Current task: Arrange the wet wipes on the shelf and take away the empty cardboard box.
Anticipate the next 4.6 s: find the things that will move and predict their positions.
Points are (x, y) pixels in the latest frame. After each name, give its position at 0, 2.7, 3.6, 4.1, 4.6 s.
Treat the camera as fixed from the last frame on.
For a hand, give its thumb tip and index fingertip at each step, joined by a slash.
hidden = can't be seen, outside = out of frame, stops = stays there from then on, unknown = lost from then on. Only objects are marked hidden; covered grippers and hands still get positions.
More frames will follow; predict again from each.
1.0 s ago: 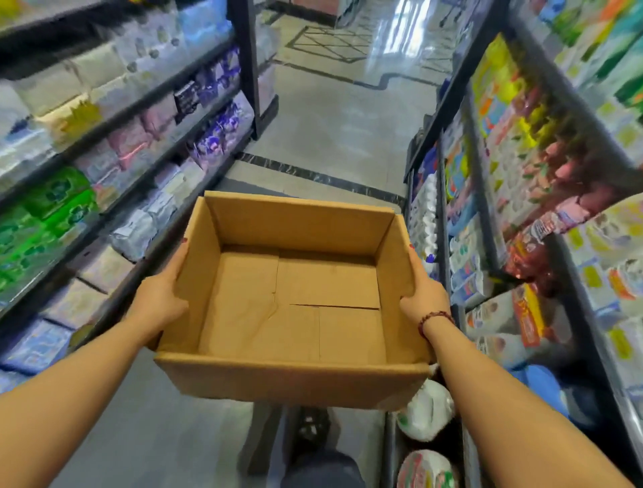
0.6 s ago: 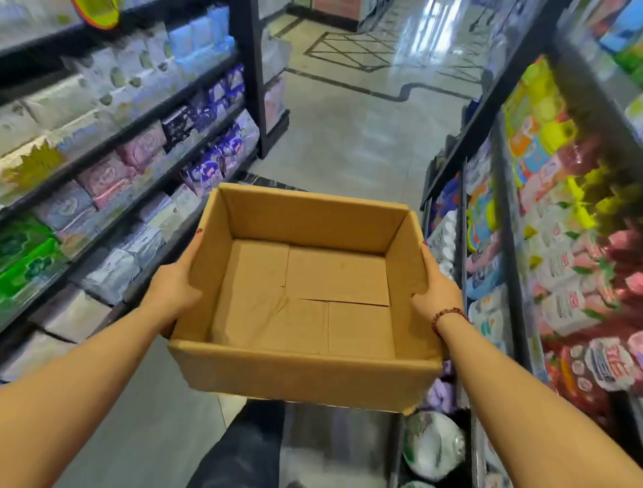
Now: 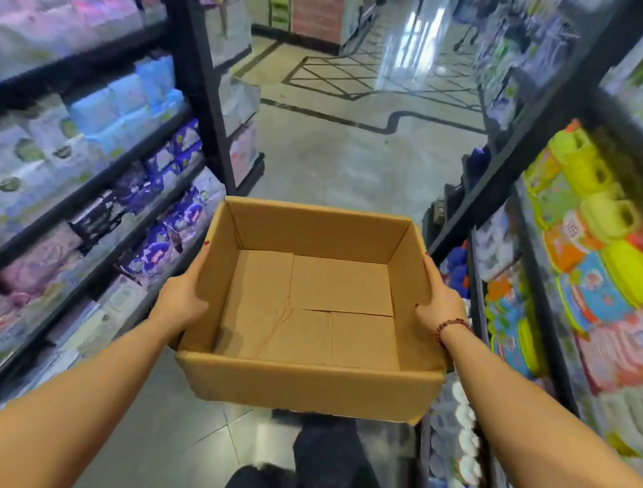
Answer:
empty open cardboard box: (313, 305) (318, 35) (264, 36) (252, 44) (254, 91)
left hand: (209, 295)/(207, 236) (304, 50)/(288, 42) (282, 50)/(272, 53) (280, 53)/(277, 49) (280, 96)/(276, 95)
right hand: (419, 301)/(431, 251) (331, 25)/(319, 9) (250, 23)/(233, 13) (226, 39)/(214, 33) (231, 85)/(222, 87)

